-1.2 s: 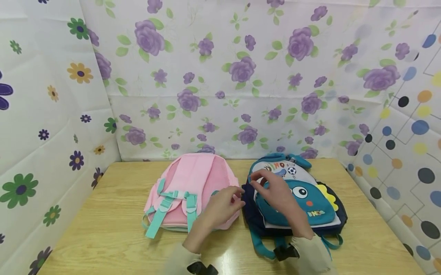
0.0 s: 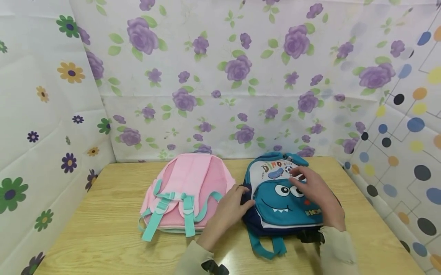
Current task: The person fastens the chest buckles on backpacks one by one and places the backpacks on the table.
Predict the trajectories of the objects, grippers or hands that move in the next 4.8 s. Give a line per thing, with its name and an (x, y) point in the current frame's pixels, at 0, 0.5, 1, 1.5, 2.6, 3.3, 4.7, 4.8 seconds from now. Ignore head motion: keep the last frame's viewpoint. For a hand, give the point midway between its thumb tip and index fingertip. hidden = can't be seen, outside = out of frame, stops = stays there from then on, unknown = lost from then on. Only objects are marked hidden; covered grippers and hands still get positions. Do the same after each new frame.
blue dinosaur backpack: (289, 196) (289, 196) (289, 194) (288, 195) (289, 193) (286, 189) (293, 185) (294, 185)
left hand: (248, 193) (245, 193) (245, 195) (250, 197) (252, 199) (252, 203) (261, 205) (262, 205)
right hand: (286, 175) (297, 177) (303, 181) (302, 184) (311, 169) (315, 161) (320, 157) (320, 157)

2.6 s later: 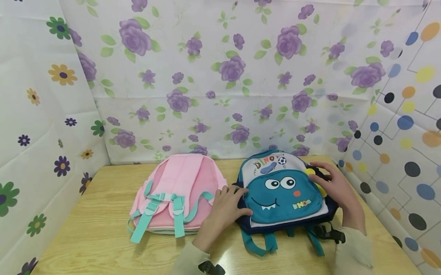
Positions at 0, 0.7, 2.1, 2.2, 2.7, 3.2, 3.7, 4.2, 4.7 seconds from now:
blue dinosaur backpack: (283, 192) (281, 188) (287, 184) (288, 184) (289, 183) (293, 182) (300, 181) stops
left hand: (247, 198) (248, 203) (256, 204) (257, 205) (263, 208) (270, 208) (284, 206) (286, 206) (278, 196)
right hand: (306, 168) (309, 160) (313, 156) (313, 155) (304, 154) (299, 153) (306, 150) (301, 151) (294, 150)

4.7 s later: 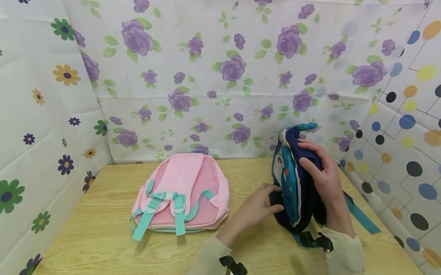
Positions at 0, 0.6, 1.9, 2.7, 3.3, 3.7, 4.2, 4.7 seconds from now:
blue dinosaur backpack: (298, 180) (294, 180) (269, 178) (264, 178) (259, 179) (263, 181) (270, 186) (276, 188)
left hand: (278, 195) (264, 181) (239, 163) (229, 164) (221, 167) (226, 175) (231, 185) (238, 191)
right hand: (295, 149) (286, 150) (244, 165) (234, 173) (255, 166) (285, 163) (286, 179) (295, 182)

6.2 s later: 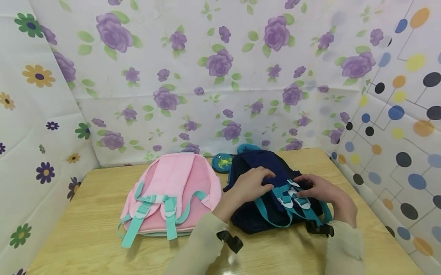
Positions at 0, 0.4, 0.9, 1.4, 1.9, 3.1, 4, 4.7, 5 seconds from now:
left hand: (270, 180) (281, 175) (288, 181) (285, 182) (275, 183) (258, 193) stops
right hand: (290, 186) (290, 186) (291, 187) (291, 186) (290, 183) (286, 191) (286, 190) (279, 193) (276, 191)

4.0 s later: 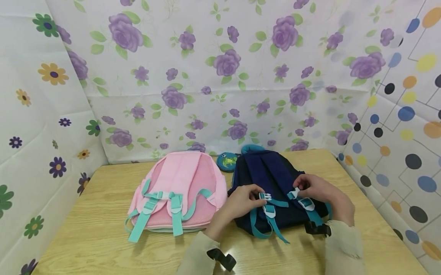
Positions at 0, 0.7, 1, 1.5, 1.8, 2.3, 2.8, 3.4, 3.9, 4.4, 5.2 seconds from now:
left hand: (262, 196) (262, 196) (262, 195) (262, 195) (262, 194) (261, 191) stops
right hand: (292, 190) (285, 193) (281, 191) (278, 195) (277, 190) (274, 183) (270, 182) (269, 187) (267, 188) (273, 186) (273, 187)

